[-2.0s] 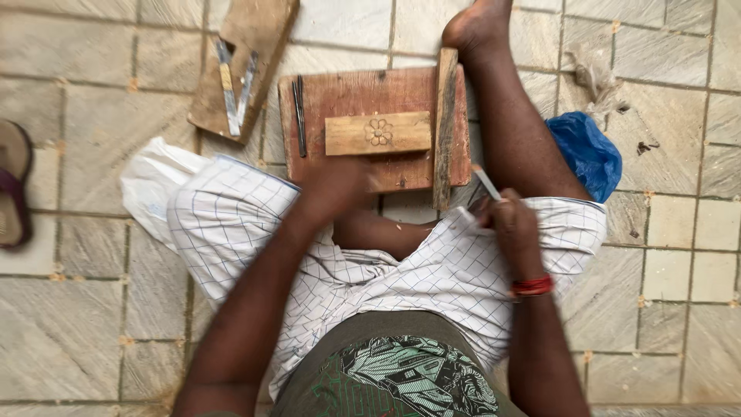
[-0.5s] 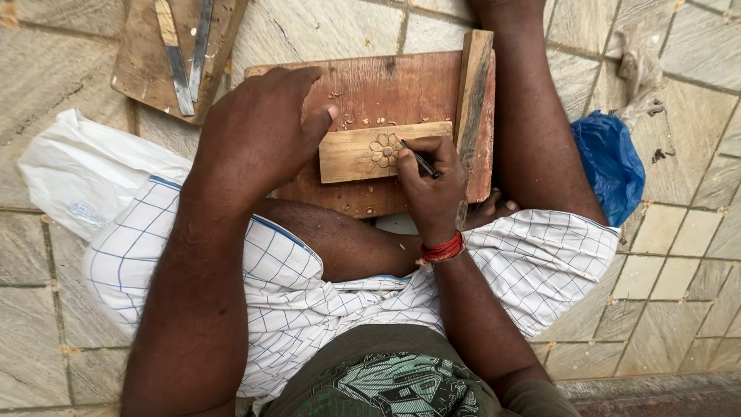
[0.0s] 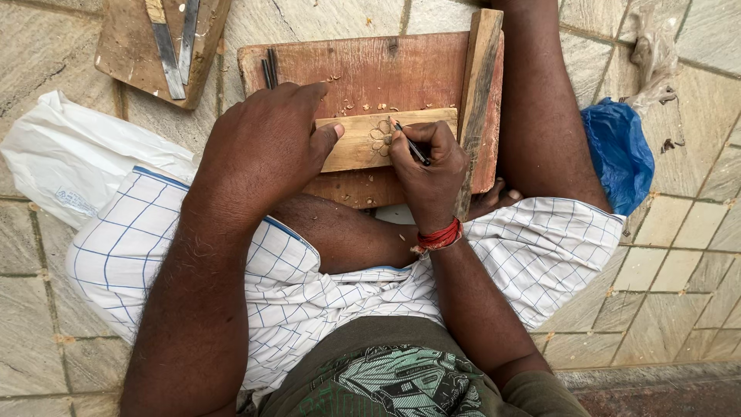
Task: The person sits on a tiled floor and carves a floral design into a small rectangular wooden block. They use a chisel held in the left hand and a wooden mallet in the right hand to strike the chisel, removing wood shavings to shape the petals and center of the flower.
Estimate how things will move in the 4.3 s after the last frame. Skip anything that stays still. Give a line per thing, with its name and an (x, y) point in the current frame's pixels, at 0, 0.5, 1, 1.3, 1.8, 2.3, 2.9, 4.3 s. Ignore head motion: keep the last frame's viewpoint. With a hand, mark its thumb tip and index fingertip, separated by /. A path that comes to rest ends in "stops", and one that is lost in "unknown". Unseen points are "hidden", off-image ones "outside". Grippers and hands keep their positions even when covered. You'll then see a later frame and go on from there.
left hand: (338, 135)/(316, 90) (335, 136)/(319, 92) (311, 133)/(309, 108) (310, 135)/(308, 108) (314, 135)/(313, 110) stops
right hand: (399, 131)/(410, 138) (399, 133)/(408, 139) (395, 135)/(404, 139) (396, 134)/(404, 139) (388, 137)/(399, 140) (384, 147)/(396, 148) (385, 149)/(396, 147) (391, 136)/(401, 139)

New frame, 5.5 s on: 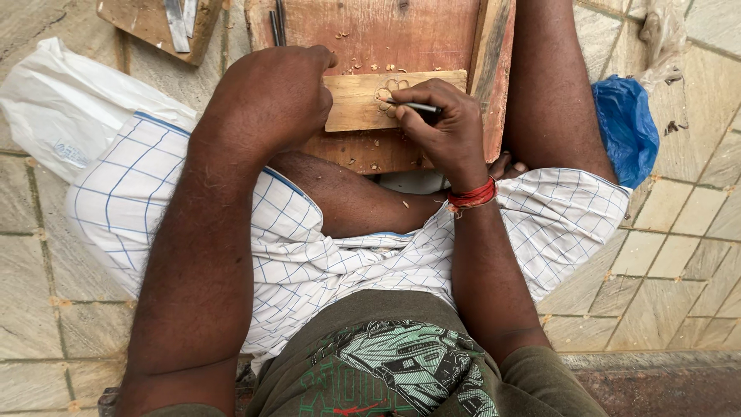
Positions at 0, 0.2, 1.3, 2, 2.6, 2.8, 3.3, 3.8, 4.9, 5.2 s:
short pencil: (411, 105) (412, 105) (412, 113) (420, 111) (417, 117) (419, 116) (422, 115) (429, 117) (409, 109) (407, 106)
right hand: (400, 107)/(397, 96) (398, 105)/(397, 95) (400, 110)/(396, 108) (410, 113)/(406, 113) (406, 118)/(402, 116) (408, 120)/(403, 116) (413, 121)/(408, 117) (422, 122)/(417, 118) (394, 109)/(394, 102) (396, 108)/(394, 99)

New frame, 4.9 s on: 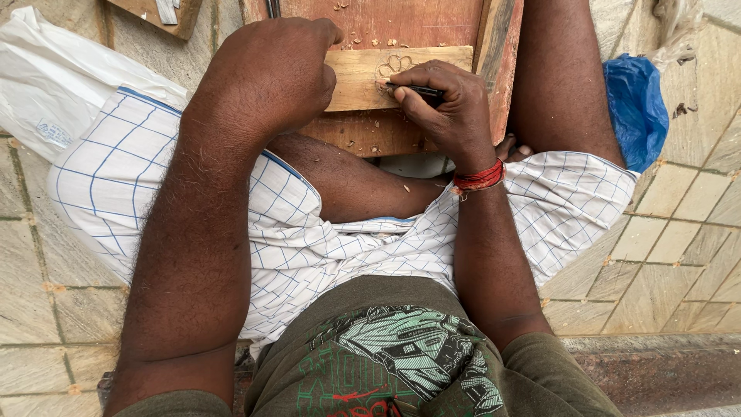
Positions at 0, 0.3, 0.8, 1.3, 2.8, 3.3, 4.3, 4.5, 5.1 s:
short pencil: (413, 88) (411, 85) (410, 81) (414, 89) (439, 59) (440, 59) (455, 67) (445, 62) (452, 66)
left hand: (325, 74)/(325, 36) (324, 72)/(324, 35) (323, 71)/(325, 39) (325, 67)/(327, 31) (326, 75)/(325, 57) (327, 78)/(325, 49) (323, 75)/(325, 43) stops
right hand: (397, 87)/(397, 80) (399, 86)/(397, 77) (398, 83)/(398, 71) (401, 90)/(400, 86) (425, 55)/(427, 51) (426, 56)/(427, 52) (446, 61)/(443, 59) stops

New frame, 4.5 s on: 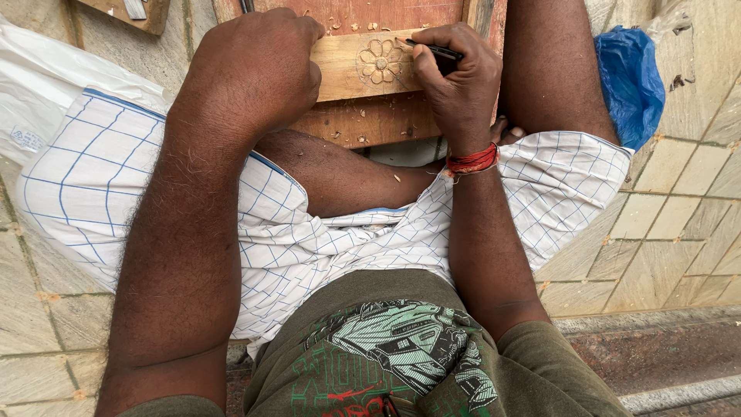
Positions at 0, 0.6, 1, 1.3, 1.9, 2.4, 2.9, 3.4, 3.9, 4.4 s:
short pencil: (430, 49) (437, 52) (440, 53) (441, 53) (444, 58) (445, 61) (442, 58) (415, 46) (417, 46) (432, 46)
right hand: (424, 45)/(421, 45) (428, 48)/(426, 46) (431, 51)/(427, 50) (433, 50)/(428, 48) (436, 55)/(431, 54) (440, 62)/(433, 60) (435, 56)/(432, 56) (401, 43)/(403, 39) (407, 42)/(407, 40) (423, 43)/(420, 40)

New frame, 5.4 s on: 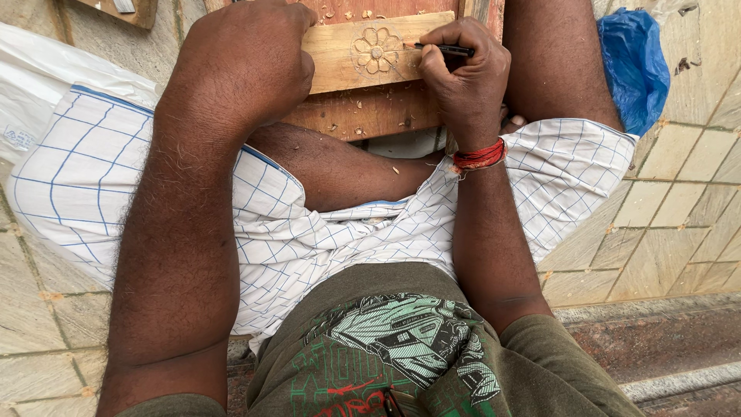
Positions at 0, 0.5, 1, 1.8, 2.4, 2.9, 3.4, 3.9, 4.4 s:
short pencil: (440, 49) (431, 113) (419, 94) (415, 93) (436, 67) (433, 71) (426, 83) (410, 94) (429, 82)
right hand: (434, 48)/(429, 50) (423, 102)/(420, 100) (405, 94)/(407, 91) (406, 89)/(406, 87) (425, 65)/(427, 61) (422, 67)/(423, 63) (418, 82)/(420, 80) (401, 93)/(400, 91) (420, 80)/(422, 77)

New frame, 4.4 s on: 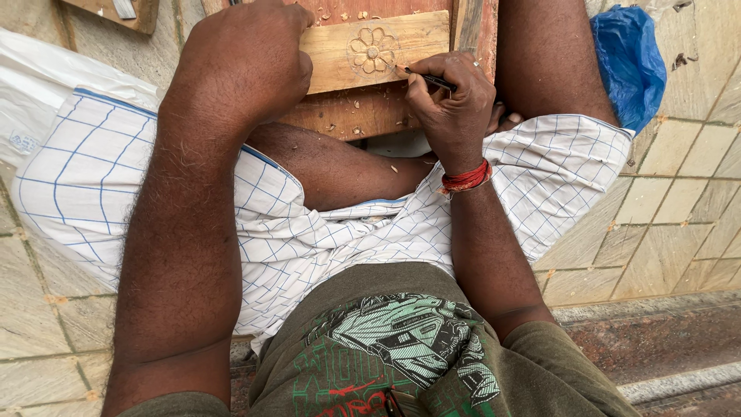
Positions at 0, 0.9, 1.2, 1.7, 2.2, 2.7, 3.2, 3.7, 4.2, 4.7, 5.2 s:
short pencil: (426, 78) (430, 70) (425, 82) (434, 80) (517, 57) (510, 42) (498, 67) (469, 64) stops
wooden mallet stick: (468, 24) (468, 24) (468, 24) (468, 24) (468, 24) (468, 24) (468, 24) (471, 22) (473, 25) outside (532, 4)
thin dark metal chisel: hidden hidden hidden (276, 5) (276, 5) (307, 35) (285, 9) outside outside outside outside
left hand: (292, 56)/(293, 23) (296, 56)/(297, 18) (297, 55)/(298, 15) (301, 55)/(302, 16) (286, 36)/(246, 39) (275, 31)/(255, 37) (276, 1)/outside outside outside outside outside
right hand: (417, 76)/(418, 72) (422, 68)/(423, 66) (418, 74)/(415, 78) (431, 73)/(426, 73) (521, 53)/(519, 26) (525, 59)/(532, 42) (509, 72)/(513, 63) (450, 129)/(487, 96) (469, 116)/(467, 96) (527, 80)/(522, 67) (514, 84)/(563, 42)

